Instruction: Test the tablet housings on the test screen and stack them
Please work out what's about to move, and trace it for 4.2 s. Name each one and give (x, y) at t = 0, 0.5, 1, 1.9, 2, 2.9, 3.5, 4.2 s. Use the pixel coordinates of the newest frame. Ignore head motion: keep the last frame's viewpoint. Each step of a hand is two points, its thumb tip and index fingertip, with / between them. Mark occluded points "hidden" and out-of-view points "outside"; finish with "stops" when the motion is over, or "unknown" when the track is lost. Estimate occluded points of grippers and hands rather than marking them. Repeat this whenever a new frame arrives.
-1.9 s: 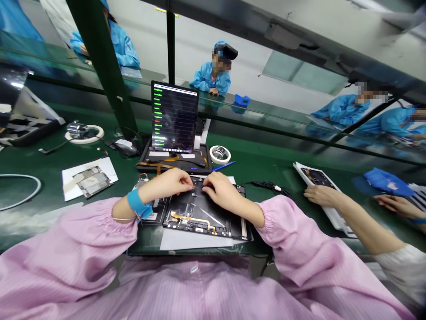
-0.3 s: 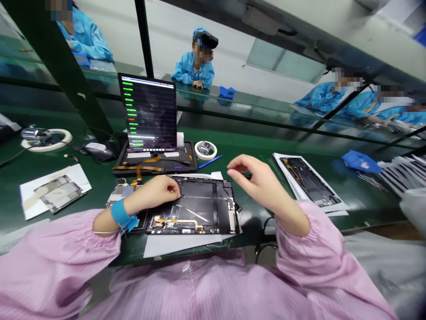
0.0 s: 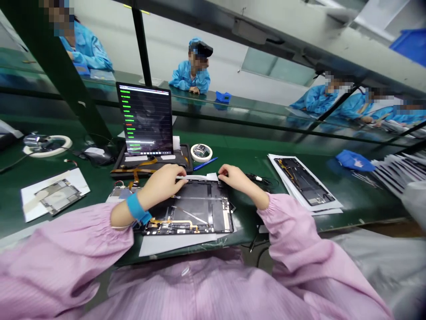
black tablet housing: (190, 207) (194, 208) (194, 208) (199, 210) (200, 210) (198, 210) (200, 215) (199, 221)
white paper sheet: (182, 239) (192, 239) (190, 237) (202, 237) (202, 237) (202, 237) (206, 246) (199, 252)
black charging cable: hidden hidden hidden (237, 227) (240, 223) (240, 203) (245, 229) (244, 211)
left hand: (188, 181)/(186, 179) (192, 180)/(188, 181) (158, 147)/(154, 134) (207, 182)/(202, 183) (207, 181)/(202, 183) (203, 182)/(198, 182) (211, 180)/(205, 187) (213, 187)/(208, 192)
right hand: (220, 177)/(220, 176) (230, 175)/(227, 166) (219, 174)/(219, 172) (235, 224)/(239, 229) (236, 222)/(240, 226) (245, 205)/(239, 204) (244, 228)/(244, 229) (247, 211)/(242, 210)

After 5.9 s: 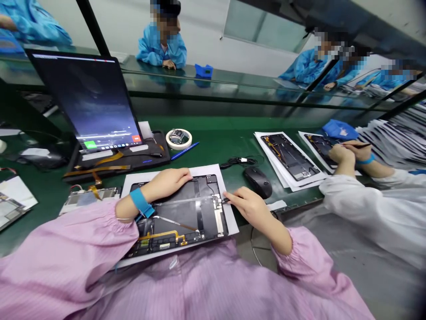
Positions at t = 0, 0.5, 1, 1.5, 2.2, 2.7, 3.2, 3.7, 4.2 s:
left hand: (192, 177)/(188, 183) (192, 176)/(188, 182) (162, 148)/(165, 150) (92, 140)/(86, 138) (96, 142)/(88, 122) (112, 148)/(112, 130) (140, 154)/(140, 140) (130, 154)/(133, 139) (131, 157)/(129, 145)

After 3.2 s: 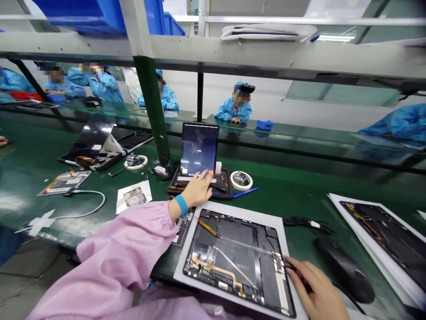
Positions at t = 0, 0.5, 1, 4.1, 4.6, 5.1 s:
left hand: (211, 188)/(213, 177) (206, 186)/(210, 176) (205, 189)/(205, 179) (191, 156)/(188, 155) (187, 149)/(187, 151) (192, 146)/(178, 143)

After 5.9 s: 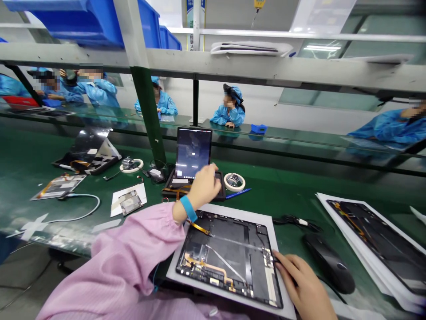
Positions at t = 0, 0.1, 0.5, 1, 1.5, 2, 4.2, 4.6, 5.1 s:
black tablet housing: (228, 255) (228, 255) (228, 257) (227, 264) (224, 261) (223, 260) (228, 257) stops
black charging cable: (278, 259) (275, 259) (278, 264) (287, 274) (288, 286) hidden hidden hidden hidden
black USB adapter cable: (288, 219) (288, 219) (288, 219) (288, 219) (288, 219) (283, 238) (285, 282) stops
left hand: (218, 181)/(219, 172) (235, 198)/(236, 193) (249, 220)/(244, 225) (246, 221)/(239, 226) (247, 221)/(240, 226) (246, 221)/(240, 226) (247, 221)/(242, 225) stops
right hand: (278, 268)/(274, 254) (280, 268)/(273, 254) (279, 267)/(275, 266) (285, 276)/(275, 252) (281, 286)/(271, 261) (349, 287)/(341, 282) (354, 282)/(352, 264) (321, 260)/(332, 243) (319, 259)/(330, 241)

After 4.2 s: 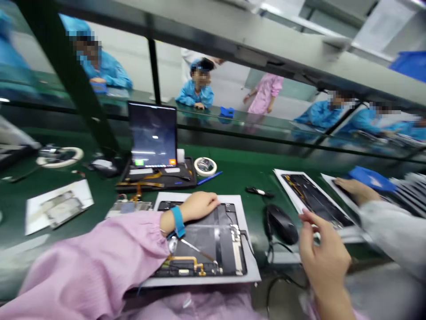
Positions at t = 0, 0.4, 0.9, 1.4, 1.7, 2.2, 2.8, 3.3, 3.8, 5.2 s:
black computer mouse: (282, 224) (279, 218) (279, 220) (279, 220) (282, 218) (282, 215) stops
black USB adapter cable: (252, 248) (252, 248) (252, 248) (252, 248) (252, 248) (249, 240) (257, 205) (237, 193) (235, 192) (239, 189)
right hand: (300, 236)/(299, 221) (277, 221)/(285, 207) (276, 221)/(283, 206) (277, 221)/(283, 207) (278, 220)/(287, 207) (251, 229)/(248, 228) (298, 218)/(279, 223) (241, 227)/(241, 227) (239, 236)/(238, 221) (276, 216)/(286, 206)

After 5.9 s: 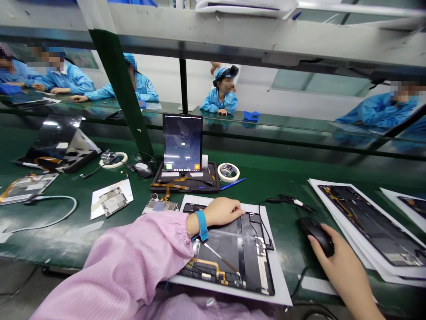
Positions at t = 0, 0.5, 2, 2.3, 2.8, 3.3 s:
black tablet housing: (225, 249) (224, 248) (213, 248) stops
black computer mouse: (316, 236) (323, 241) stops
blue pry tool: (232, 183) (232, 183) (294, 239) (287, 241) (266, 205) (235, 188)
orange and grey flex cable: (214, 231) (214, 231) (204, 231) (202, 230) (201, 231) (200, 199)
left hand: (245, 212)/(237, 214) (245, 213)/(238, 216) (205, 235)/(199, 228) (204, 234)/(193, 231) (199, 231)/(198, 233) (202, 200)/(199, 203)
right hand: (314, 237)/(322, 225) (271, 249)/(268, 254) (264, 229)/(268, 230) (261, 231)/(265, 235) (258, 204)/(256, 203) (232, 170)/(227, 165)

